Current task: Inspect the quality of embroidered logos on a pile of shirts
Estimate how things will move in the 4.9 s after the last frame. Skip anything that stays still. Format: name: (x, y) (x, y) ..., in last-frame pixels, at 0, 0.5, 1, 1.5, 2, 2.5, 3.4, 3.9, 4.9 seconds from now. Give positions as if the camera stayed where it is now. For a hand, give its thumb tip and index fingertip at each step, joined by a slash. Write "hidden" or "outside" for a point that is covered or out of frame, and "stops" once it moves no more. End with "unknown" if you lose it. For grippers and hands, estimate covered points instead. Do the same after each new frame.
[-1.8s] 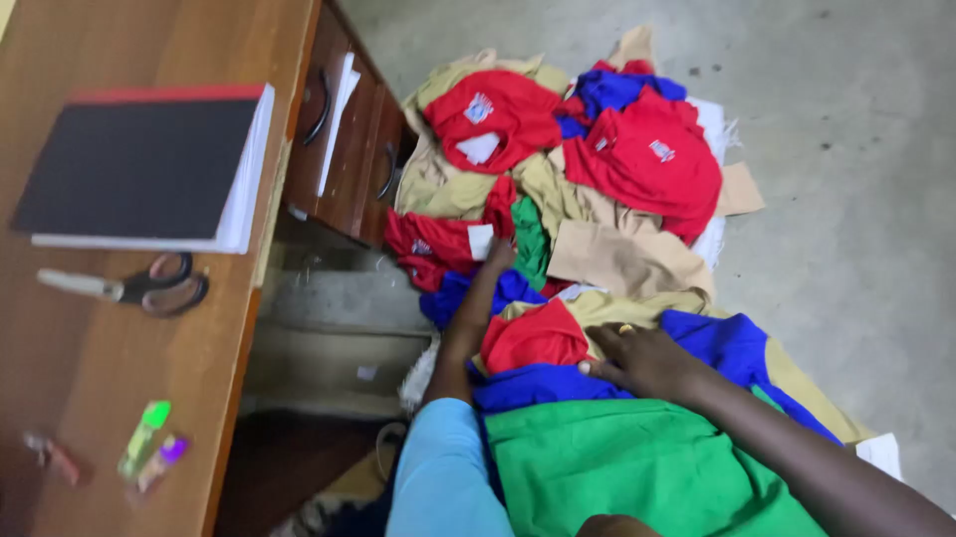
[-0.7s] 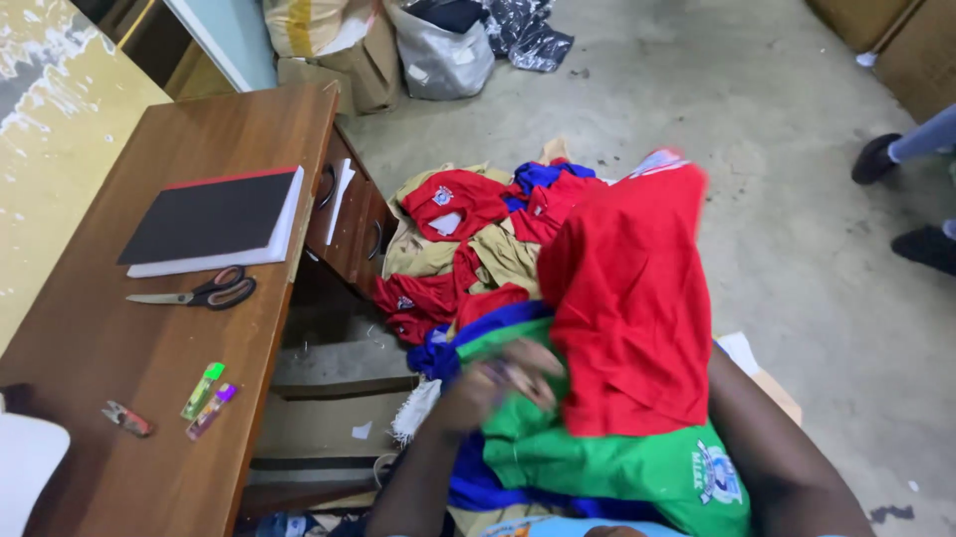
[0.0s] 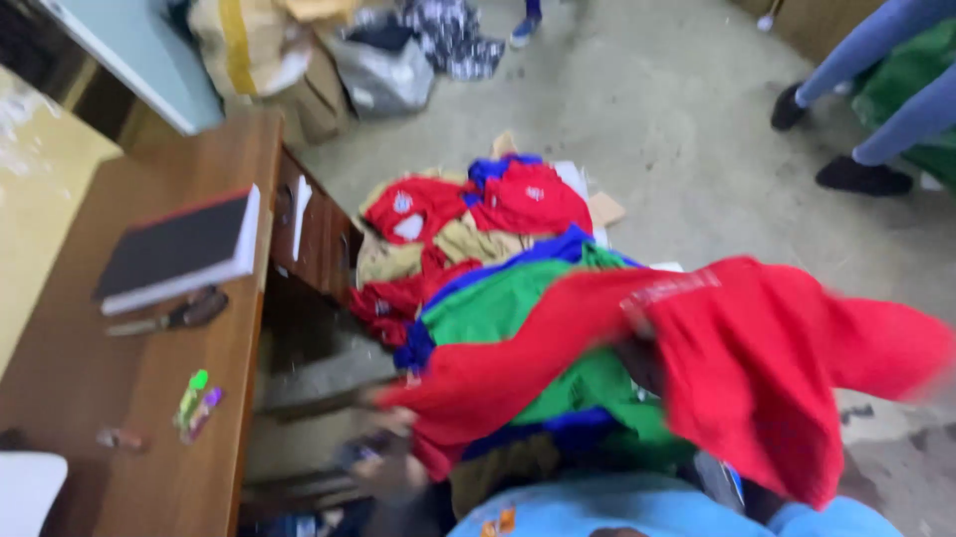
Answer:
red polo shirt with embroidered crest: (687, 351) (539, 355) (545, 347) (570, 351) (559, 336) (556, 336) (561, 332) (561, 332) (559, 344)
purple thread snips: (363, 452) hidden hidden hidden hidden (517, 380) (560, 357) (570, 351) (577, 352)
left hand: (399, 416)/(399, 425) (393, 349)/(399, 333) (539, 431)/(558, 410) (439, 394)/(440, 367) (495, 319)/(496, 314) (541, 376)/(532, 343) (566, 358)/(562, 321) (579, 356)/(572, 329) (586, 362)/(583, 337)
right hand: (601, 313)/(579, 255) (617, 302)/(617, 284) (675, 342)/(659, 332) (675, 303)/(675, 332) (624, 267)/(631, 259) (604, 366)/(595, 358) (589, 328)/(591, 310) (594, 323)/(598, 311) (615, 330)/(614, 316)

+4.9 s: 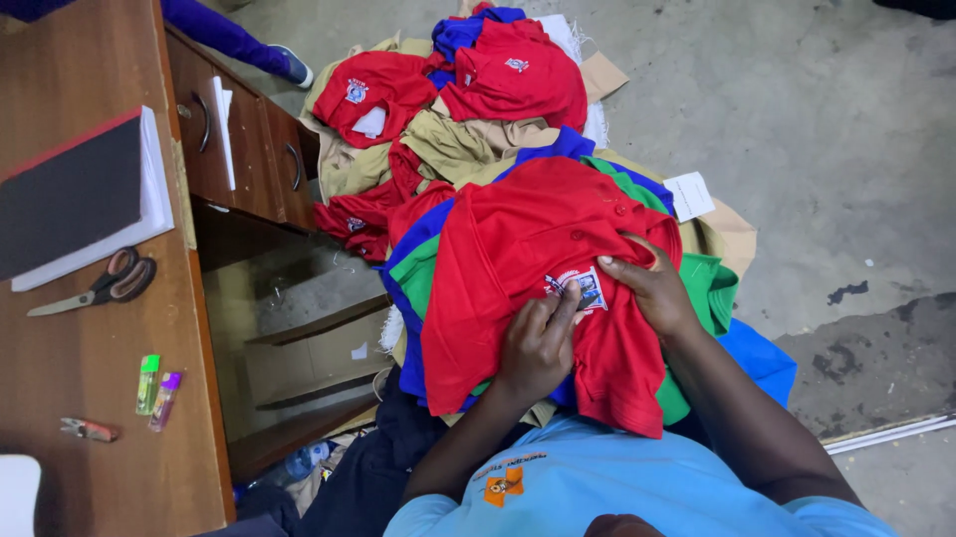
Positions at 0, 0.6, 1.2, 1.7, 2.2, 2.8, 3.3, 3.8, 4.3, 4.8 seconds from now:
left hand: (579, 314)/(575, 286) (556, 306)/(558, 282) (562, 302)/(559, 277) (559, 306)/(560, 283) (554, 306)/(561, 287) (574, 331)/(569, 303) (572, 329)/(566, 302) (581, 326)/(572, 301) (564, 321)/(556, 300) (567, 324)/(562, 304)
right hand: (613, 263)/(612, 244) (599, 272)/(600, 251) (597, 274)/(597, 253) (606, 277)/(608, 258) (601, 279)/(603, 259) (594, 278)/(597, 261) stops

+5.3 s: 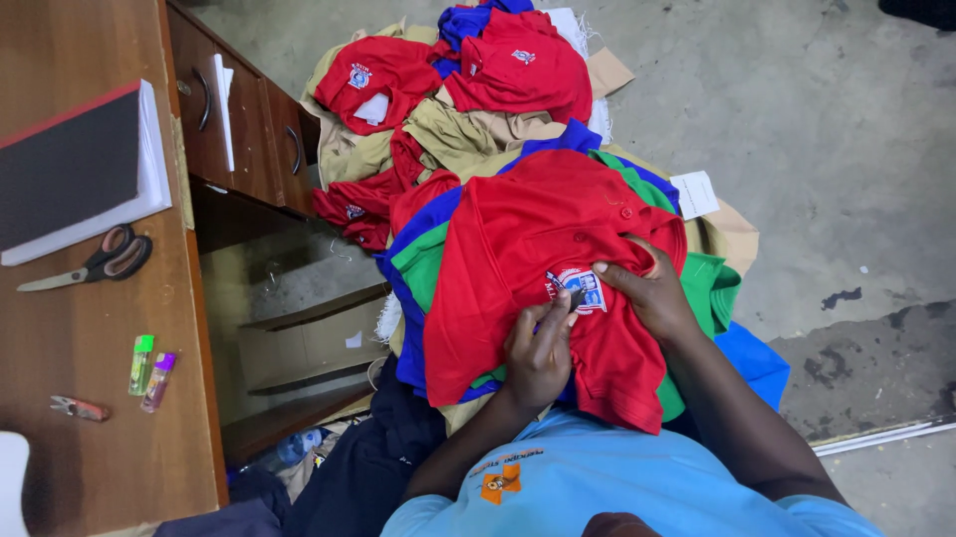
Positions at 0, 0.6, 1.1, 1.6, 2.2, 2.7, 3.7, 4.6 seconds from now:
purple thread snips: (569, 303) (570, 307) (573, 317) (575, 319) (570, 314) (572, 309) (568, 309) (535, 275)
left hand: (571, 315)/(566, 295) (570, 320)/(565, 293) (575, 328)/(569, 302) (575, 329)/(571, 305) (573, 326)/(568, 298) (573, 323)/(574, 304) (568, 320)/(569, 297) (549, 297)/(564, 288)
right hand: (595, 270)/(599, 253) (608, 265)/(604, 245) (623, 265)/(617, 246) (621, 262)/(614, 244) (600, 263)/(596, 245) (603, 262)/(600, 245) (603, 269)/(603, 246) (589, 276)/(594, 253)

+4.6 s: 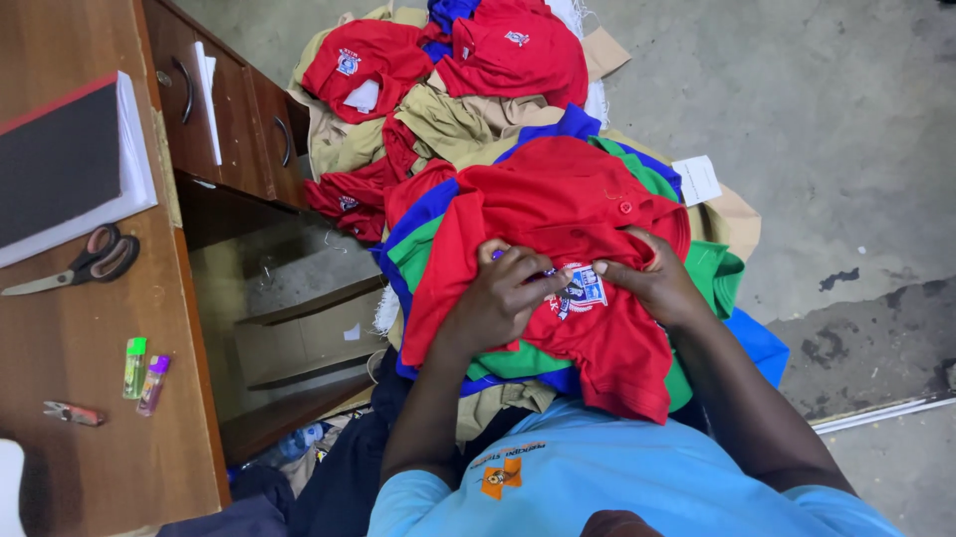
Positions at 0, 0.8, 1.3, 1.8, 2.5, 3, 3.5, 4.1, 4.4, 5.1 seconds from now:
purple thread snips: (535, 270) (541, 270) (542, 284) (551, 301) (551, 304) (553, 292) (549, 289) (539, 323) (545, 322) (524, 292)
left hand: (549, 292)/(564, 284) (557, 285)/(570, 282) (546, 295)/(546, 266) (555, 311)/(550, 284) (552, 312)/(556, 294) (555, 302)/(550, 282) (552, 296)/(542, 271) (554, 331)/(552, 302) (559, 331)/(559, 303) (547, 312)/(558, 297)
right hand: (590, 271)/(595, 247) (592, 274)/(596, 248) (593, 272)/(598, 245) (622, 258)/(610, 235) (621, 256)/(607, 235) (617, 262)/(600, 233) (575, 319)/(558, 266) (601, 289)/(584, 261) (602, 289)/(583, 263) (598, 304)/(587, 270)

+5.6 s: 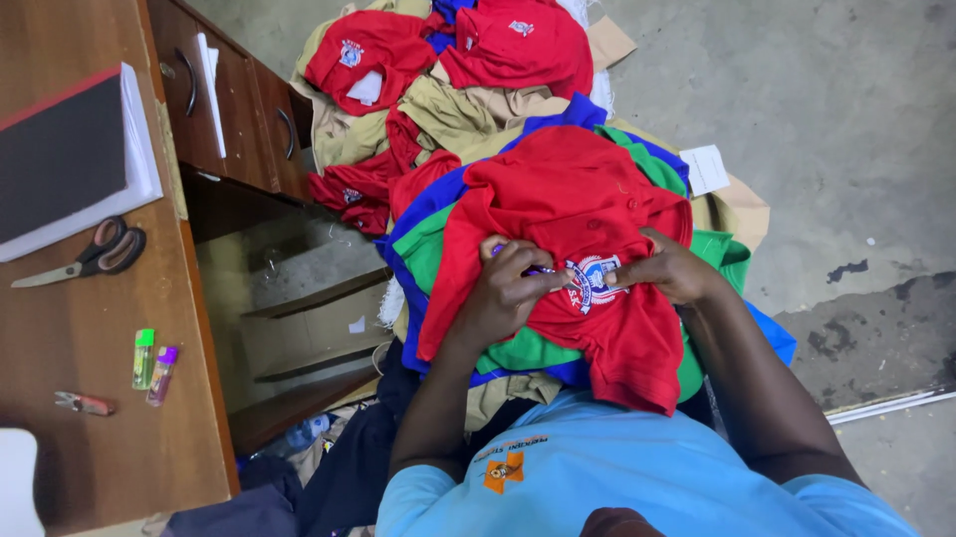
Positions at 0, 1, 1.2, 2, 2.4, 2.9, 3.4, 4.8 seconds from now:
purple thread snips: (533, 270) (538, 269) (536, 271) (535, 267) (536, 267) (551, 300) stops
left hand: (558, 288)/(566, 284) (559, 286)/(570, 277) (556, 291)/(566, 272) (561, 283)/(568, 276) (561, 283)/(569, 274) (566, 307)/(571, 281) (563, 305)/(568, 282) (552, 299)/(567, 281)

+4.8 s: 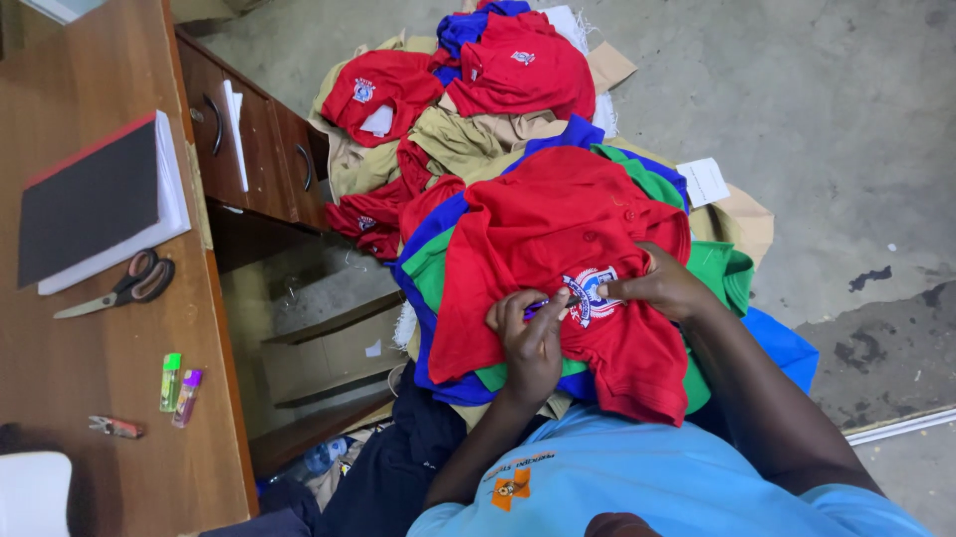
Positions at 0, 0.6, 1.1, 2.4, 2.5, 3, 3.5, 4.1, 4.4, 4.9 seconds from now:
left hand: (554, 311)/(568, 293) (562, 311)/(564, 291) (553, 307)/(555, 282) (553, 296)/(553, 279) (551, 297)/(551, 280) (551, 290)/(556, 277) (551, 292)/(553, 277) (564, 327)/(562, 302) (563, 323)/(559, 299) (560, 314)/(554, 290)
right hand: (597, 294)/(587, 267) (601, 291)/(588, 264) (603, 297)/(589, 269) (618, 299)/(593, 263) (616, 299)/(592, 264) (619, 297)/(596, 260) (618, 297)/(595, 261) (621, 271)/(606, 249) (632, 266)/(619, 253) (622, 263)/(607, 252)

